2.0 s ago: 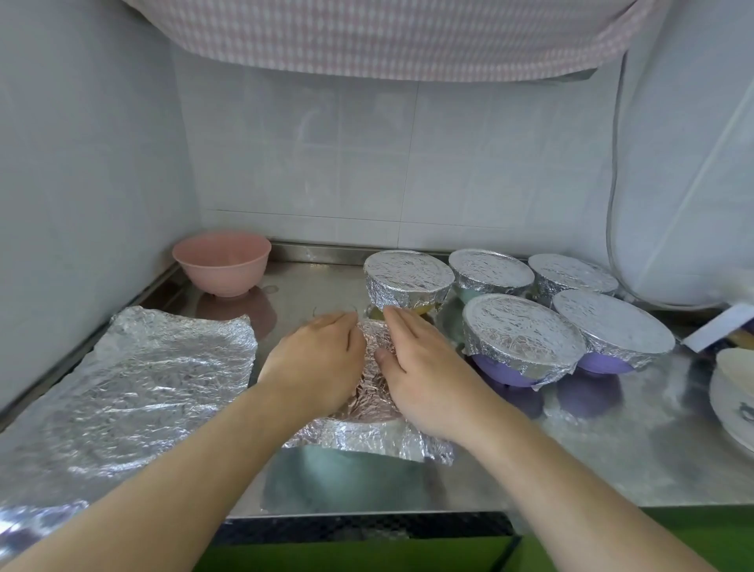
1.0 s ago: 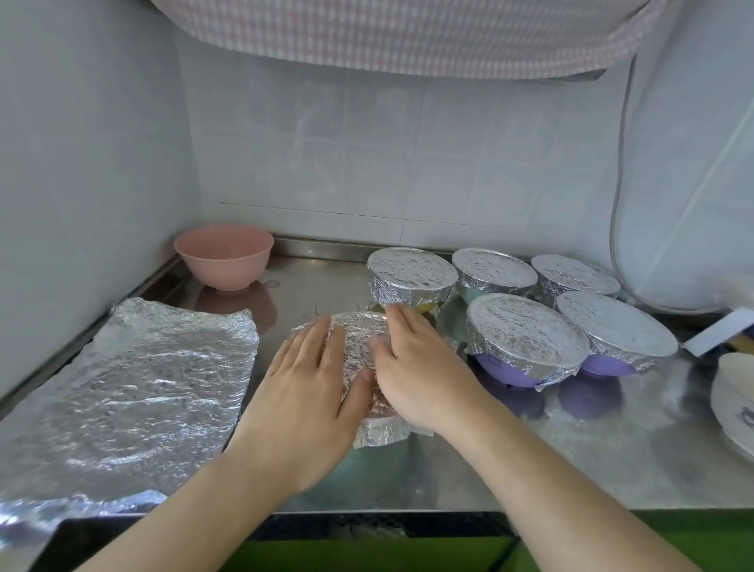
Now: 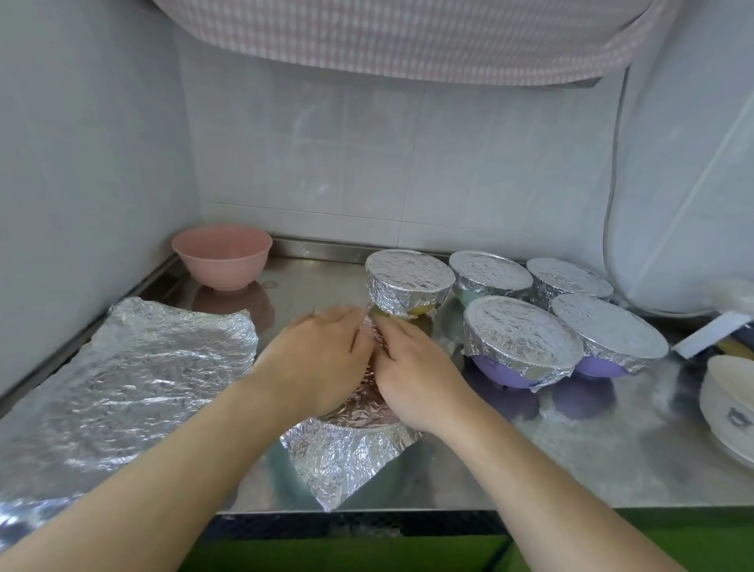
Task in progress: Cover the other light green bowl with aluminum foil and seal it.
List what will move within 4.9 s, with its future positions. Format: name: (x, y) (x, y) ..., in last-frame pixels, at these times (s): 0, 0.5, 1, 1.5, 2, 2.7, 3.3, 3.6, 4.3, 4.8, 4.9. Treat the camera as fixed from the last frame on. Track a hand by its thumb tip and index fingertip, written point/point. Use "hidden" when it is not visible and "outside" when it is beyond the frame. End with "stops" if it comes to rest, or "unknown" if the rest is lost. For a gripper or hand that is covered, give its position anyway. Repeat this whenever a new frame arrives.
aluminum foil sheet: (364, 383) (357, 378) (370, 382) (364, 372) (367, 371) (354, 371) (353, 360) stops
left hand: (351, 345)/(344, 359) (338, 337)/(333, 352) (343, 359)/(335, 367) (372, 380)/(350, 333) (394, 415)/(356, 336) (351, 324)/(337, 296) (363, 387)/(364, 359) (360, 423)/(362, 410) (359, 415)/(354, 410) (354, 409)/(350, 406) (348, 405)/(344, 404)
right hand: (378, 342)/(372, 321) (378, 355)/(388, 336) (376, 326)/(376, 338) (389, 339)/(391, 336) (376, 339)/(384, 303) (368, 327)/(367, 328) (380, 343)/(388, 318) (382, 413)/(383, 412) (370, 409)/(378, 413) (371, 405)/(373, 406) (376, 405)/(379, 403)

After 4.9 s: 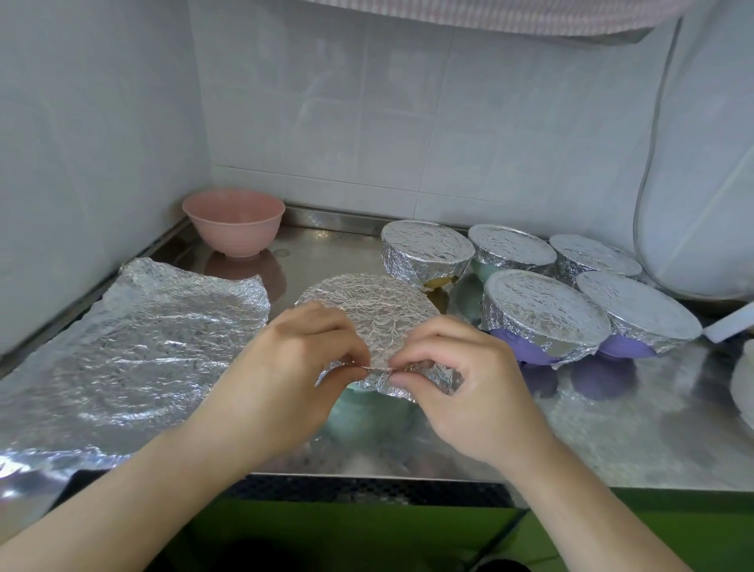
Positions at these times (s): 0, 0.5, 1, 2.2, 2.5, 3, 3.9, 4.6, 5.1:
light green bowl: (360, 395) (363, 389) (365, 387) (345, 393) (356, 393) (374, 393) (379, 386) stops
left hand: (364, 370)/(361, 369) (363, 373)/(363, 368) (359, 378)/(366, 369) (360, 375)/(358, 372) (373, 380)/(368, 370) (356, 373)/(356, 372) (372, 383)/(369, 370) stops

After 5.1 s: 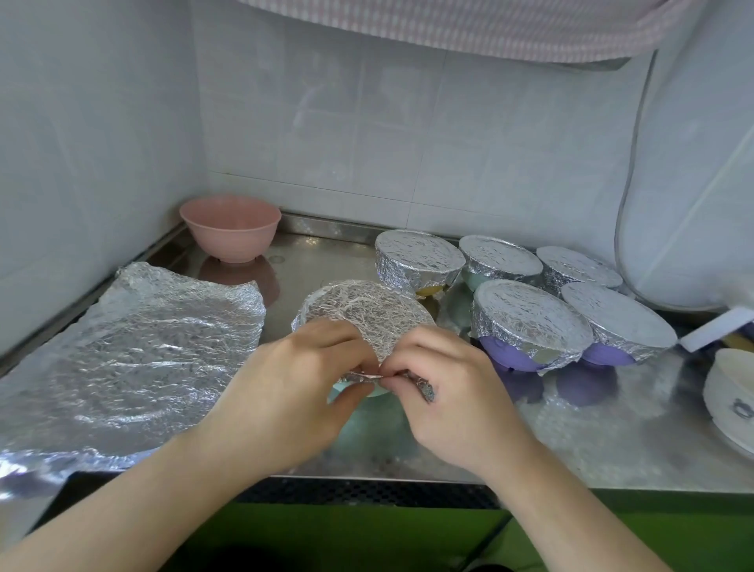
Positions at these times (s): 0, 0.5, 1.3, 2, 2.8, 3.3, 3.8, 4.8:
light green bowl: (376, 390) (368, 391) (360, 393) (380, 389) (377, 392) (376, 393) (371, 392) (362, 393)

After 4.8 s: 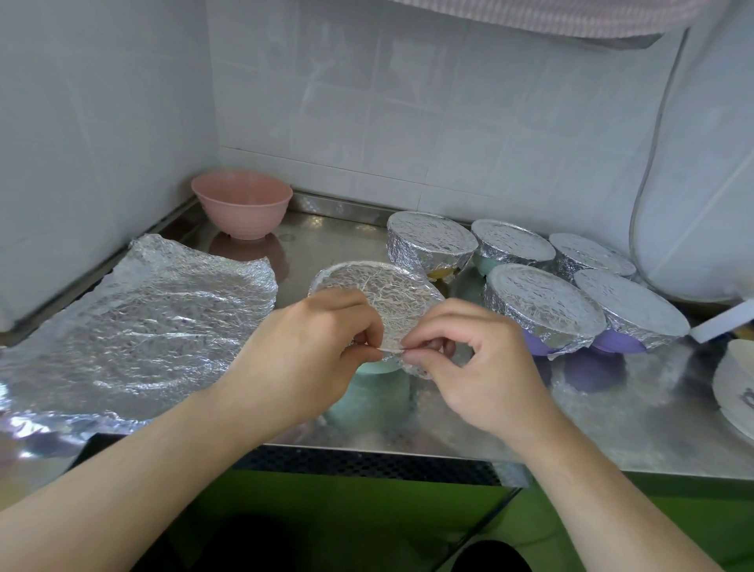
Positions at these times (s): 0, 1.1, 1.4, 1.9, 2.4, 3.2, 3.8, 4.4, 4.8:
light green bowl: (377, 368) (380, 370) (375, 369) (394, 370) (380, 371) (379, 368) (381, 368) (375, 371) (368, 371)

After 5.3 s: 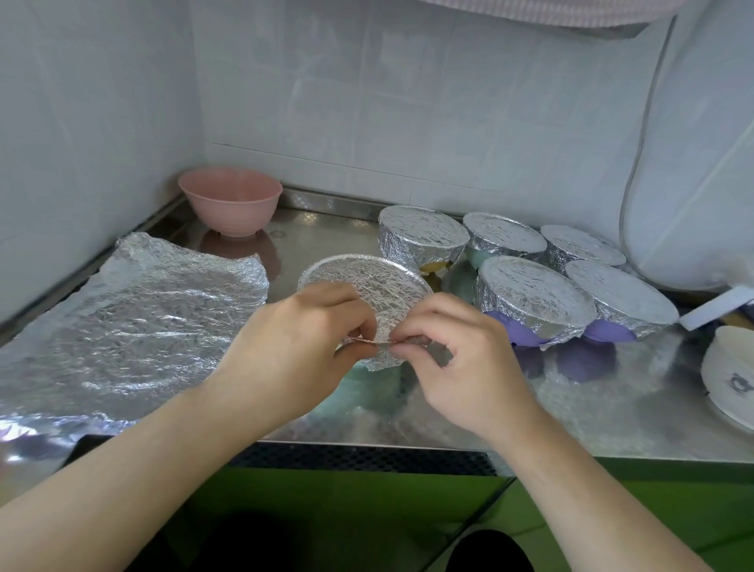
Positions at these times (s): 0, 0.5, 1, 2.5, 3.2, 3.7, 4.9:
left hand: (374, 348)/(365, 340) (370, 342)/(361, 339) (374, 348)/(367, 341) (378, 353)/(365, 347) (359, 346)/(354, 337) (363, 355)/(354, 341) (351, 335)/(352, 333)
right hand: (399, 340)/(399, 343) (405, 353)/(436, 352) (388, 365)/(406, 357) (391, 351)/(420, 344) (388, 350)/(407, 339) (378, 351)/(400, 345) (389, 340)/(402, 342)

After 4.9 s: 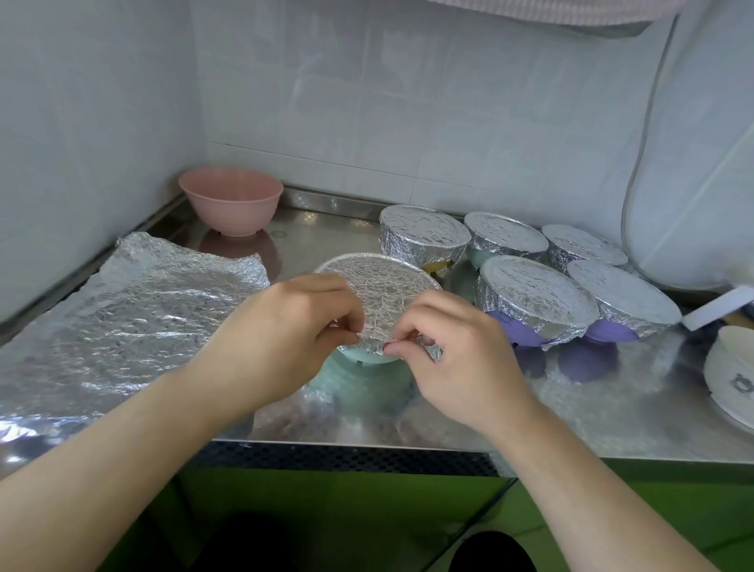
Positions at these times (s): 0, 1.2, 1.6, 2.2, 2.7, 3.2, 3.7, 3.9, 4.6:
light green bowl: (368, 357) (363, 360) (367, 361) (348, 353) (363, 360) (371, 356) (373, 356) (373, 356) (366, 355)
left hand: (353, 335)/(353, 333) (355, 349)/(351, 340) (379, 359)/(366, 333) (359, 331)/(349, 328) (375, 338)/(367, 333) (373, 337)/(365, 336) (374, 338)/(367, 336) (376, 340)/(367, 335) (365, 336)/(361, 334)
right hand: (390, 340)/(404, 342) (370, 349)/(389, 345) (378, 342)/(391, 338) (418, 334)/(440, 333) (398, 374)/(413, 364) (391, 346)/(408, 348) (408, 355)/(403, 357) (408, 352)/(403, 353) (386, 352)/(439, 320)

